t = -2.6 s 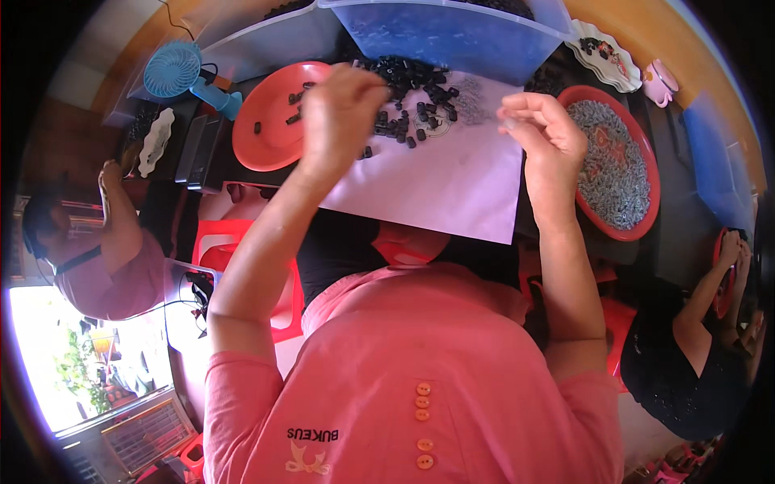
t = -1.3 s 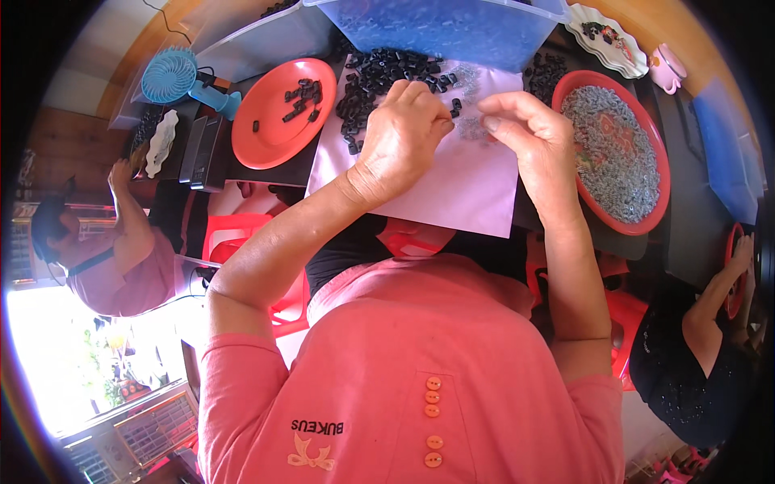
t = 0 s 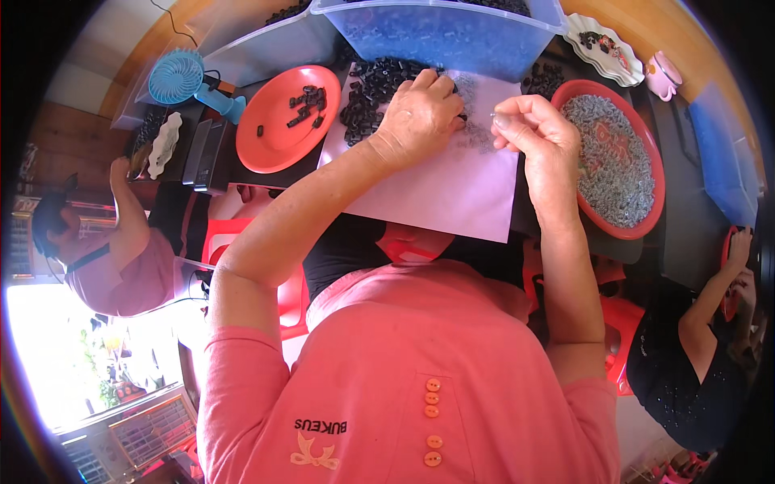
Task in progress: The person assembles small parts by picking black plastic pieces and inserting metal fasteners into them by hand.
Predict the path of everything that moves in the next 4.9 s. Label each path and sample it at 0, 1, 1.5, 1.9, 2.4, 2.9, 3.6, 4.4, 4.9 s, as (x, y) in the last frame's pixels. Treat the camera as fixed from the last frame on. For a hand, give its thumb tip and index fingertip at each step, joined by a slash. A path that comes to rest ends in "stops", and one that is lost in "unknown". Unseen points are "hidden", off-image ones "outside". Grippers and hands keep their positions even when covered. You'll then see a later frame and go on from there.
black plastic housing: hidden (434, 156) (415, 167) (400, 167) (371, 140) (357, 78) (399, 99) (411, 133) (409, 133)
small metal fastener: (496, 116) (440, 156) hidden hidden hidden hidden hidden hidden hidden
small plastic insert: hidden hidden hidden hidden (407, 116) (398, 124) (378, 143) (402, 121) (404, 124)
left hand: (455, 123)/(455, 111) (435, 159)/(434, 160) (413, 175)/(418, 175) (397, 170)/(399, 170) (367, 145)/(378, 146) (353, 82)/(363, 81) (390, 100)/(401, 103) (404, 131)/(410, 130) (410, 141)/(410, 139)
right hand: (498, 119)/(499, 116) (440, 169)/(435, 149) (427, 182)/(415, 161) (417, 99)/(410, 101) (410, 108)/(409, 108) (367, 147)/(360, 137) (399, 153)/(388, 152) (411, 122)/(398, 115) (419, 123)/(407, 115)

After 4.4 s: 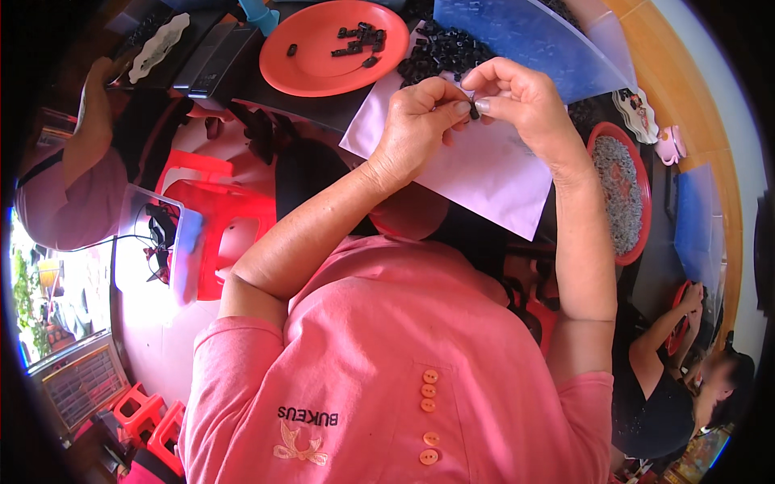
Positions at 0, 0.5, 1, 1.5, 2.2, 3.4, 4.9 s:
small plastic insert: (471, 97) (474, 101) (488, 108) (484, 109) hidden (478, 103) hidden
left hand: (466, 106)/(470, 108) (468, 119)/(468, 117) (474, 114)/(476, 115) (471, 112)/(473, 110) (468, 107)/(467, 110) (464, 104)/(465, 110) (474, 121)/(474, 123)
right hand: (480, 102)/(469, 90) (488, 106)/(482, 94) (499, 104)/(484, 94) (496, 107)/(479, 93) (479, 114)/(462, 97) (487, 102)/(474, 86) (494, 114)/(482, 100)

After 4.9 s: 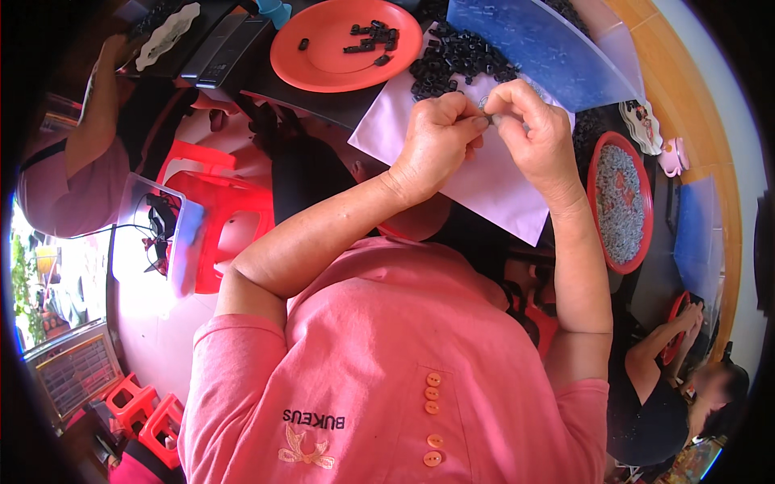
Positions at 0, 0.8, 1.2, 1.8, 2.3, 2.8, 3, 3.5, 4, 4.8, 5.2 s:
right hand: (505, 119)/(494, 103) (501, 115)/(492, 107) (501, 121)/(481, 105) (487, 126)/(486, 102) (481, 127)/(479, 104) (507, 127)/(494, 105) (511, 120)/(495, 104) (510, 120)/(501, 106) stops

